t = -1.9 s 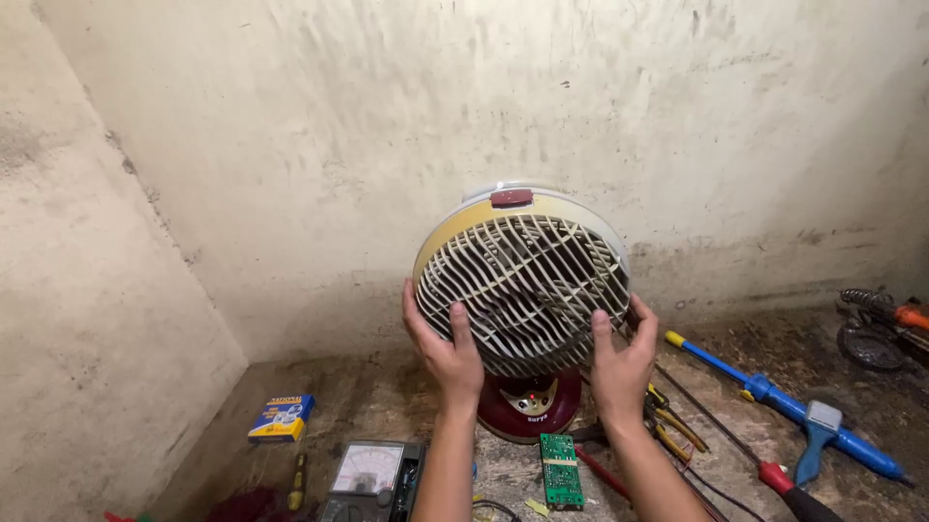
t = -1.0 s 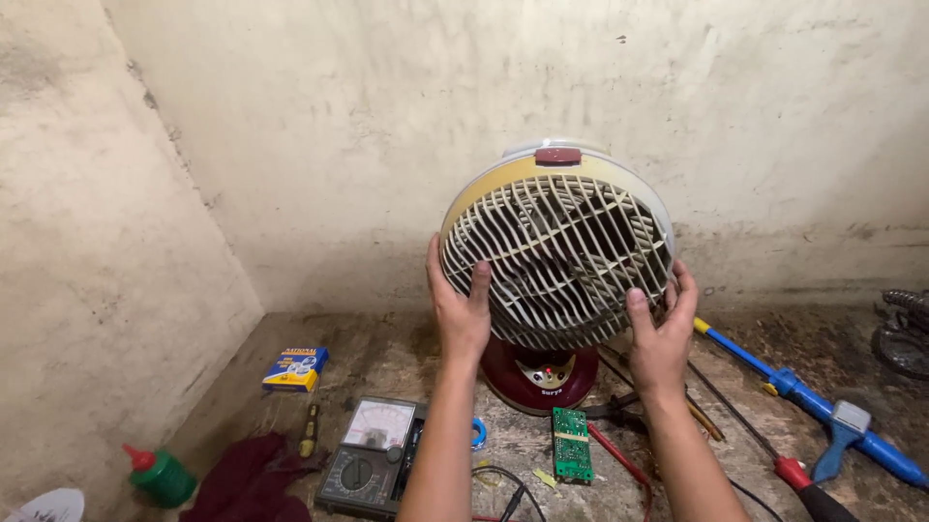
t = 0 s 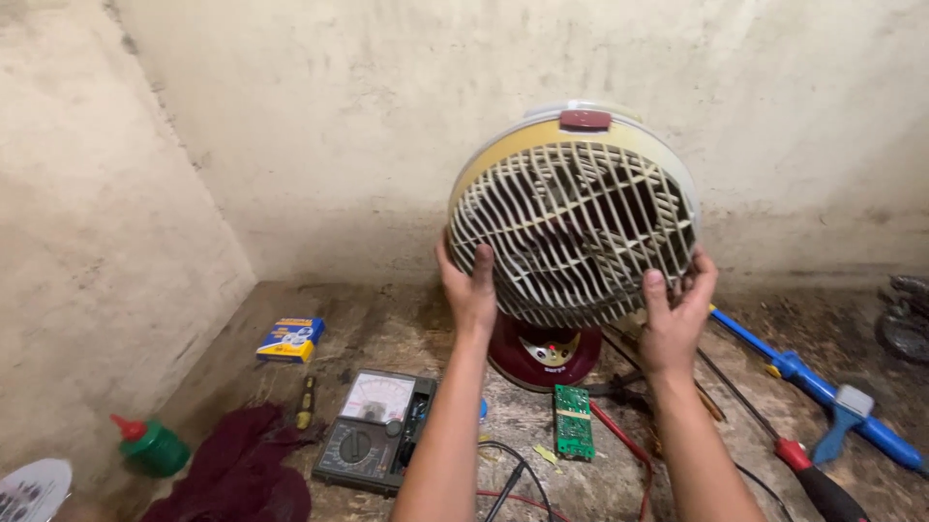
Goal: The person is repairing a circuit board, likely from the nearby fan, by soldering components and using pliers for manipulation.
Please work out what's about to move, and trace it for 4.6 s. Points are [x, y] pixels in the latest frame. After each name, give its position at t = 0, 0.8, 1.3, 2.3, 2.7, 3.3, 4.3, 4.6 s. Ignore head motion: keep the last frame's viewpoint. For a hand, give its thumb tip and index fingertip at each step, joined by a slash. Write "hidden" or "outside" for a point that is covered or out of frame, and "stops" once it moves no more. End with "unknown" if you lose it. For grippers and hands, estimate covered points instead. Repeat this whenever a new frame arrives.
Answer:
cream and maroon table fan: [569, 235] [566, 229] [565, 229] [566, 227] [572, 225] [569, 228] [539, 243] [552, 244]
left hand: [497, 245]/[460, 226] [498, 250]/[457, 232] [482, 246]/[449, 235] [469, 252]/[441, 228] [492, 246]/[450, 225] [497, 235]/[462, 214] [497, 252]/[454, 234] [502, 257]/[457, 239]
right hand: [651, 274]/[691, 249] [646, 290]/[644, 281] [632, 309]/[609, 292] [626, 318]/[619, 308] [640, 292]/[628, 272] [634, 288]/[628, 264] [565, 194]/[574, 119] [621, 188]/[627, 123]

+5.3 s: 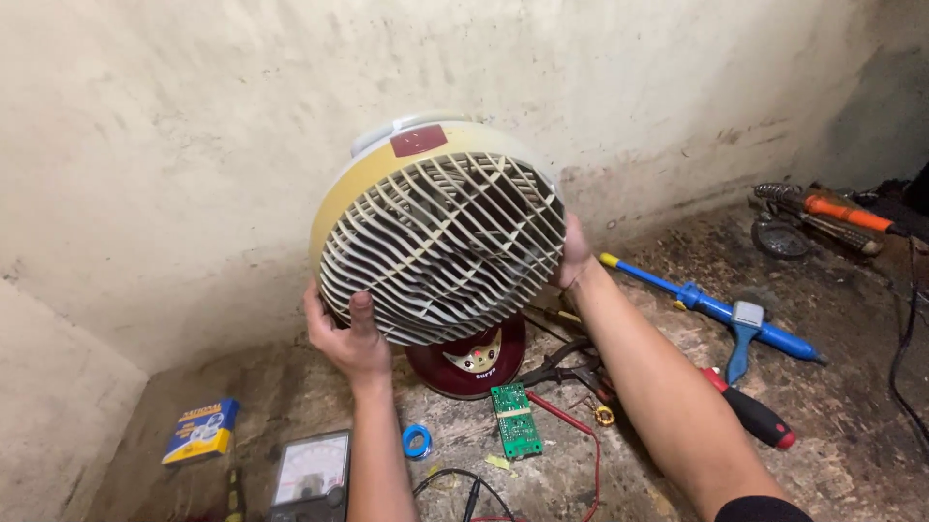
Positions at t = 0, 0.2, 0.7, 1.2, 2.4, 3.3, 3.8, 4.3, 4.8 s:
cream and maroon table fan: [443, 249] [445, 250] [453, 247] [458, 239] [463, 235] [452, 277] [462, 275] [473, 282] [473, 246]
left hand: [363, 284]/[332, 270] [371, 288]/[336, 272] [381, 285]/[340, 272] [391, 288]/[338, 276] [321, 291]/[345, 265] [305, 305]/[359, 277] [349, 260]/[380, 228] [334, 282]/[389, 236] [320, 305]/[328, 264]
right hand: [543, 197]/[513, 205] [551, 187]/[514, 192] [587, 192]/[533, 187] [592, 193]/[569, 190] [530, 254]/[563, 241] [508, 287]/[487, 256] [455, 354]/[488, 280] [450, 337]/[474, 297] [495, 318]/[527, 292]

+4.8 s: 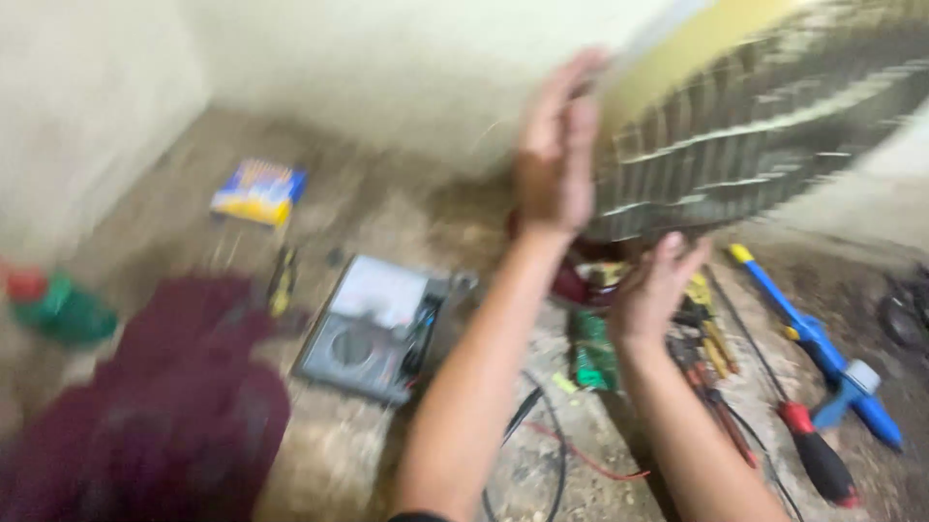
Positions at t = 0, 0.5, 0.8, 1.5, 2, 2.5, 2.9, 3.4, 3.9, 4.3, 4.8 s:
cream and maroon table fan: [726, 145] [730, 133] [745, 140] [745, 136] [767, 137] [768, 162] stops
left hand: [577, 104]/[592, 57] [711, 128]/[662, 35] [702, 116]/[657, 25] [728, 112]/[664, 16] [592, 158]/[549, 113] outside [668, 391]/[670, 350] [618, 309]/[630, 265] [621, 316]/[593, 239] stops
right hand: [676, 241]/[700, 233] [747, 214]/[715, 187] [767, 221]/[733, 192] [762, 207]/[730, 182] [750, 453]/[755, 412] outside outside [700, 330]/[701, 301] [641, 307]/[647, 281] [631, 312]/[645, 282] [644, 311]/[651, 285]

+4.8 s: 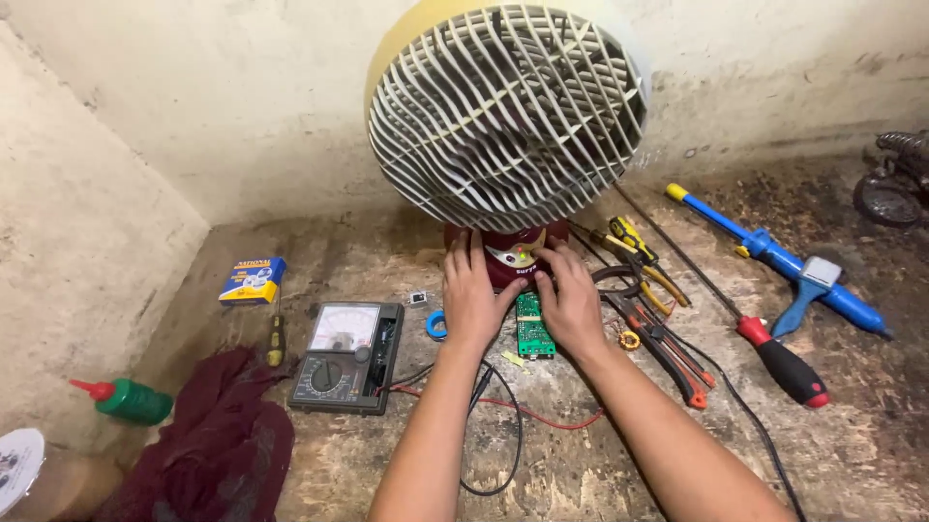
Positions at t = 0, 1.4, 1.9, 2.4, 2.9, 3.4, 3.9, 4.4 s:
left hand: [525, 286]/[476, 233] [522, 287]/[479, 231] [521, 286]/[480, 231] [522, 290]/[481, 234] [519, 290]/[479, 235] [522, 287]/[481, 232] [445, 290]/[424, 268] [446, 283]/[442, 263]
right hand: [541, 275]/[538, 252] [546, 302]/[534, 256] [547, 300]/[532, 252] [551, 290]/[533, 251] [554, 277]/[533, 252] [550, 277]/[532, 251] [603, 313]/[602, 279] [565, 293]/[559, 273]

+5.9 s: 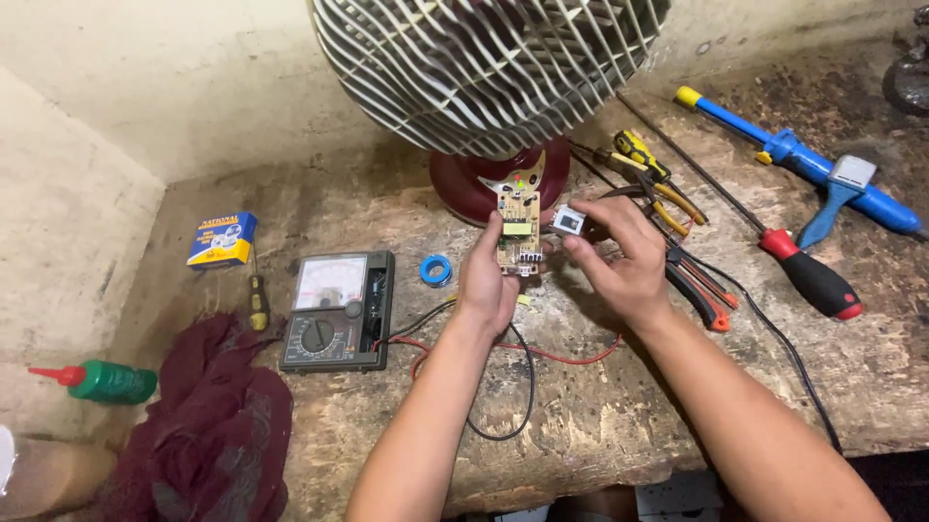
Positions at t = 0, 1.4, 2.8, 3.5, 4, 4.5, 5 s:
green circuit board: [518, 231] [528, 219] hidden [498, 261] [498, 261] [491, 259] [485, 266]
small white square component: [569, 220] [597, 194] [529, 249] [487, 213] [483, 209] [452, 200] [455, 199]
dark long-nose pliers: [624, 197] [624, 197] [624, 197] [593, 217] [613, 178] [533, 254] [503, 283]
left hand: [497, 213]/[530, 213] [545, 240]/[529, 187] [519, 227]/[535, 233] [467, 211]/[482, 197] [461, 209]/[472, 194] [425, 201]/[444, 181] [428, 202]/[443, 175]
right hand: [561, 238]/[573, 205] [597, 207]/[613, 180] [544, 254]/[530, 229] [605, 229]/[614, 216] [630, 193]/[627, 183] [549, 250]/[527, 258] [515, 283]/[517, 308]

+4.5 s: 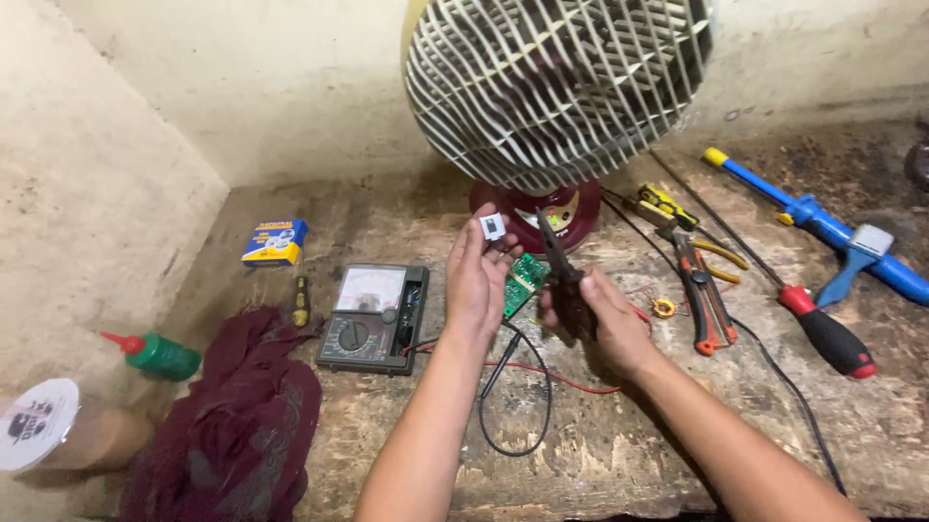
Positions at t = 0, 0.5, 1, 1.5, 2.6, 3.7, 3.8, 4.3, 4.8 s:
dark long-nose pliers: [566, 280] [540, 300] stops
left hand: [471, 223]/[488, 208] [475, 224]/[489, 202] [481, 227]/[491, 206] [481, 228]/[492, 207] [480, 231]/[490, 207] stops
right hand: [580, 279]/[558, 285] [547, 304]/[546, 328] [548, 308]/[549, 328] [547, 306]/[548, 326] [550, 309]/[548, 331] [559, 307]/[560, 335] stops

